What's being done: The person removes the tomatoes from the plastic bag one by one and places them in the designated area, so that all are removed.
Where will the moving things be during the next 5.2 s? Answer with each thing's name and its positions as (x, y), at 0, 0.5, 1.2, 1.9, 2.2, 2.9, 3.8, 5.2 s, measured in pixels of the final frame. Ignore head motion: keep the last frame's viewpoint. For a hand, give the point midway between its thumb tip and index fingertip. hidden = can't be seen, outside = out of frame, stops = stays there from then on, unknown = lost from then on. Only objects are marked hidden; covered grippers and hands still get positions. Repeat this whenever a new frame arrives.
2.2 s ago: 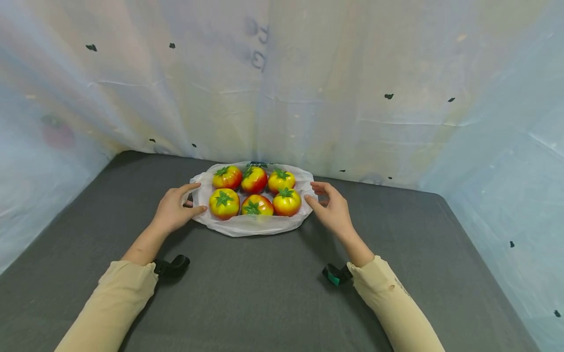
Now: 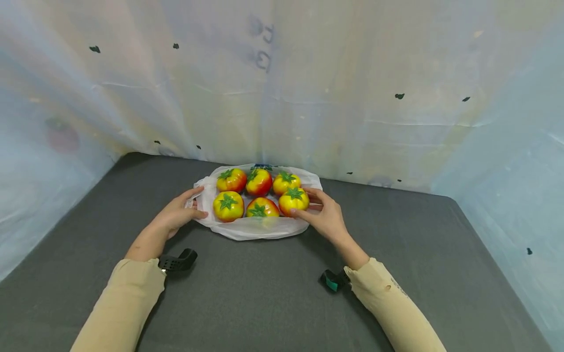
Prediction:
yellow-red tomato: (293, 201) (299, 195) (314, 184) (329, 180) (334, 182) (338, 189) stops
right hand: (294, 200) (301, 194) (315, 183) (332, 178) (336, 180) (341, 187) (344, 182) (298, 172)

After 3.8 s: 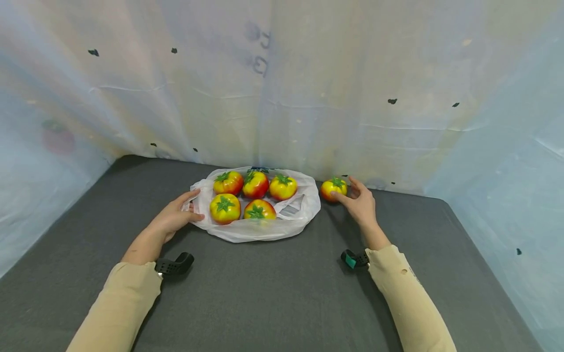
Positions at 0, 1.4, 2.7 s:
right hand: (339, 184) (294, 175) (282, 186)

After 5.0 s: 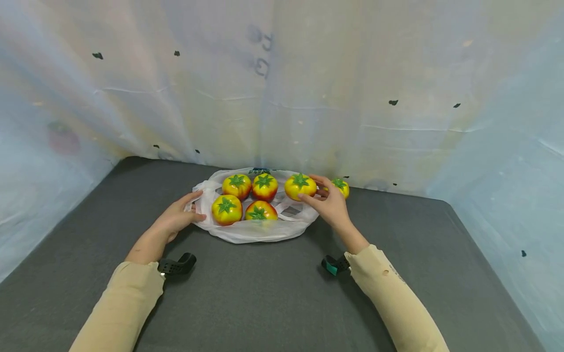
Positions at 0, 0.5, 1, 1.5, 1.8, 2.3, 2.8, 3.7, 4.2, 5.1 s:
yellow-red tomato: (300, 187) (314, 185) (330, 183) (345, 182) (353, 182) (363, 184) (368, 188) (376, 197) stops
right hand: (301, 186) (316, 184) (332, 182) (346, 180) (354, 180) (365, 183) (370, 187) (378, 195) (377, 197) (383, 193)

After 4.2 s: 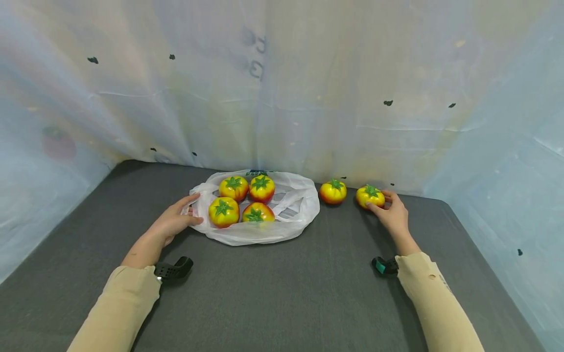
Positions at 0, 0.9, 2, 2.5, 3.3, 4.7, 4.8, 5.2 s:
right hand: (374, 197) (380, 193) (358, 180) (343, 182) (322, 190) (284, 200) (282, 201) (271, 203)

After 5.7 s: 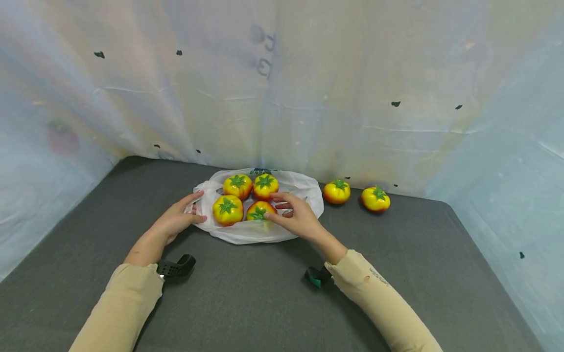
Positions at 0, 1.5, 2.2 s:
yellow-red tomato: (261, 212) (258, 210) (270, 204)

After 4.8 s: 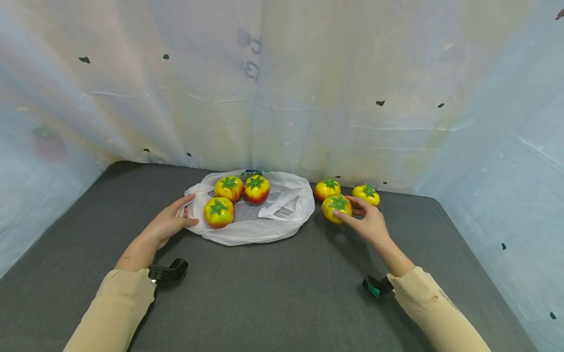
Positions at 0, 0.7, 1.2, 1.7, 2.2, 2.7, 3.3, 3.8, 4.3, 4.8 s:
yellow-red tomato: (337, 208) (358, 216) (372, 218) (381, 218) (391, 215) (396, 209) (399, 203) stops
right hand: (337, 205) (361, 212) (375, 214) (385, 214) (395, 212) (401, 206) (403, 200) (402, 200) (405, 199) (417, 196)

